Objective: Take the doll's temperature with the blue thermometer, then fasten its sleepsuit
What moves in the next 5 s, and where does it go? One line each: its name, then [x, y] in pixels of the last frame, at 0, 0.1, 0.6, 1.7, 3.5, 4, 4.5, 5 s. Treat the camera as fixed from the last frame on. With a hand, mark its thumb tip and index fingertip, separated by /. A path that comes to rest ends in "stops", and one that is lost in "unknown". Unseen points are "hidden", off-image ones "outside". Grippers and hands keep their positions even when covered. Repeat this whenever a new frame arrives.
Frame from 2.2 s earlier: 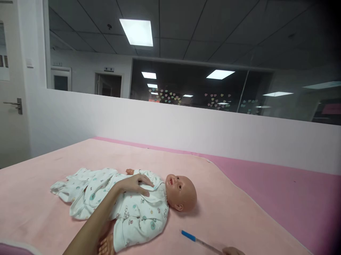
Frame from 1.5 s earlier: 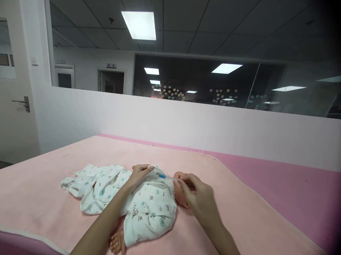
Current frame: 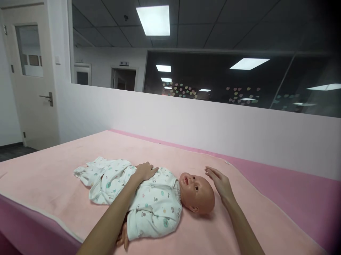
right hand: [209, 171]/[205, 169] [211, 172]/[205, 171] [204, 179]/[197, 177] [203, 175]/[203, 168] unknown

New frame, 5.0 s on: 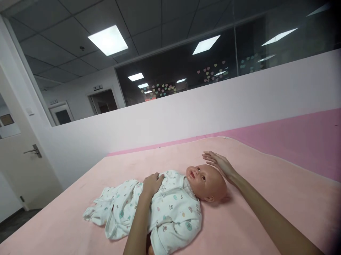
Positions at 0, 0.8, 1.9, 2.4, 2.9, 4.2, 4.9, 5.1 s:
right hand: [209, 151]/[204, 153] [207, 158]/[202, 156] [207, 158]/[202, 160] [204, 160]/[200, 159] [205, 159]/[198, 162] [205, 159]/[198, 170] stops

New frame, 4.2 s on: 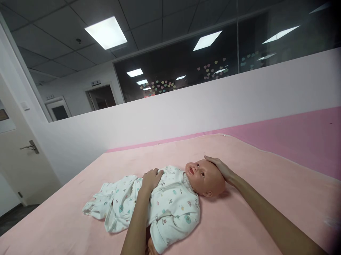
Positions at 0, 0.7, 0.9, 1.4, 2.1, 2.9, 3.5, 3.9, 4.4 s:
blue-tipped clear thermometer: hidden hidden hidden hidden hidden [174, 160] [164, 162] [181, 165] hidden
left hand: [162, 170]/[161, 173] [162, 171]/[161, 171] [162, 171]/[161, 171] [163, 169]/[162, 167] [167, 169]/[169, 171] [163, 169]/[166, 174] [148, 165]/[147, 163] [155, 165]/[158, 164] [181, 185]/[182, 179]
right hand: [204, 155]/[197, 166] [204, 156]/[198, 167] [204, 155]/[199, 165] [204, 157]/[198, 167] [177, 177]/[176, 178] [188, 154]/[192, 161] [176, 160]/[185, 166] [194, 163]/[198, 171] unknown

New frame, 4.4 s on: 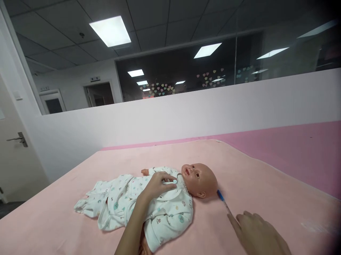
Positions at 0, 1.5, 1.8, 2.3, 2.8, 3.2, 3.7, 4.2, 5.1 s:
left hand: [176, 186]/[178, 180] [172, 181]/[176, 179] [172, 182]/[174, 178] [172, 184]/[174, 180] [172, 182]/[175, 182] [172, 182]/[174, 181] [170, 181]/[169, 173] [161, 182]/[164, 180] [159, 190]/[161, 181]

